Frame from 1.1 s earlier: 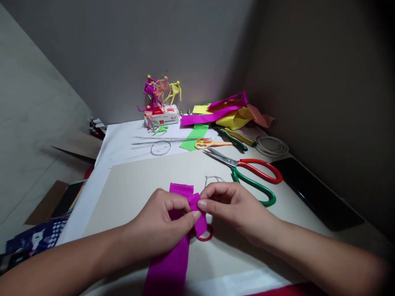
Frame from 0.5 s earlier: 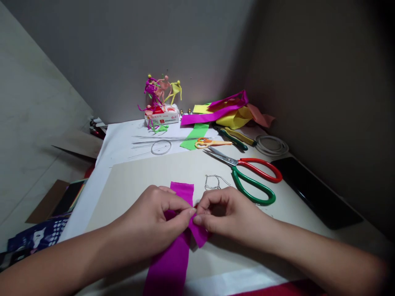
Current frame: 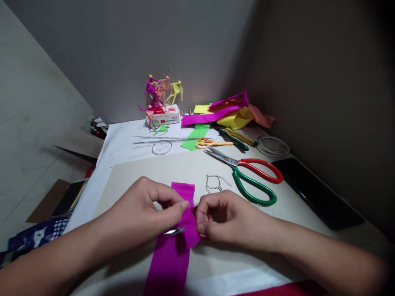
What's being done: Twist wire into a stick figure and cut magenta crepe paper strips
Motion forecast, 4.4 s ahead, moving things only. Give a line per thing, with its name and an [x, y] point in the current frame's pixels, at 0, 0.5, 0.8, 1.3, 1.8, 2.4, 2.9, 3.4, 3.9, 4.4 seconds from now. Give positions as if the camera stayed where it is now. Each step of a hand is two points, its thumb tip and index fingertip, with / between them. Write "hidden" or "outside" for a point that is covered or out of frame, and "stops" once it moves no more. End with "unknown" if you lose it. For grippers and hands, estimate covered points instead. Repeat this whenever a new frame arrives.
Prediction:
small magenta crepe paper piece on wire figure: [190, 224] [189, 214] [195, 202] [194, 199] [181, 181] [175, 176] [184, 185] [181, 179] [163, 172] [165, 167]
small red-handled scissors: [181, 230] [181, 230] [181, 230] [181, 230] [191, 227] [182, 221] [196, 204] stops
orange and yellow scissors: [210, 144] [210, 144] [210, 144] [210, 144] [210, 144] [210, 144] [210, 144] [209, 143] [185, 170] [180, 186]
left hand: [185, 206]/[179, 226] [188, 196]/[186, 215] [193, 197]/[196, 208] [201, 204]/[202, 219] [186, 184]/[191, 192] [180, 177]/[184, 186] [189, 181]/[188, 196] [186, 178]/[187, 190] [170, 172]/[175, 176] [171, 166]/[176, 173]
right hand: [197, 232]/[202, 231] [192, 224]/[196, 218] [200, 210]/[203, 206] [198, 208]/[201, 204] [204, 222]/[199, 221] [193, 237]/[182, 220] [208, 203]/[202, 201] [224, 142]/[223, 143] [202, 163]/[199, 164] [207, 201]/[210, 203]

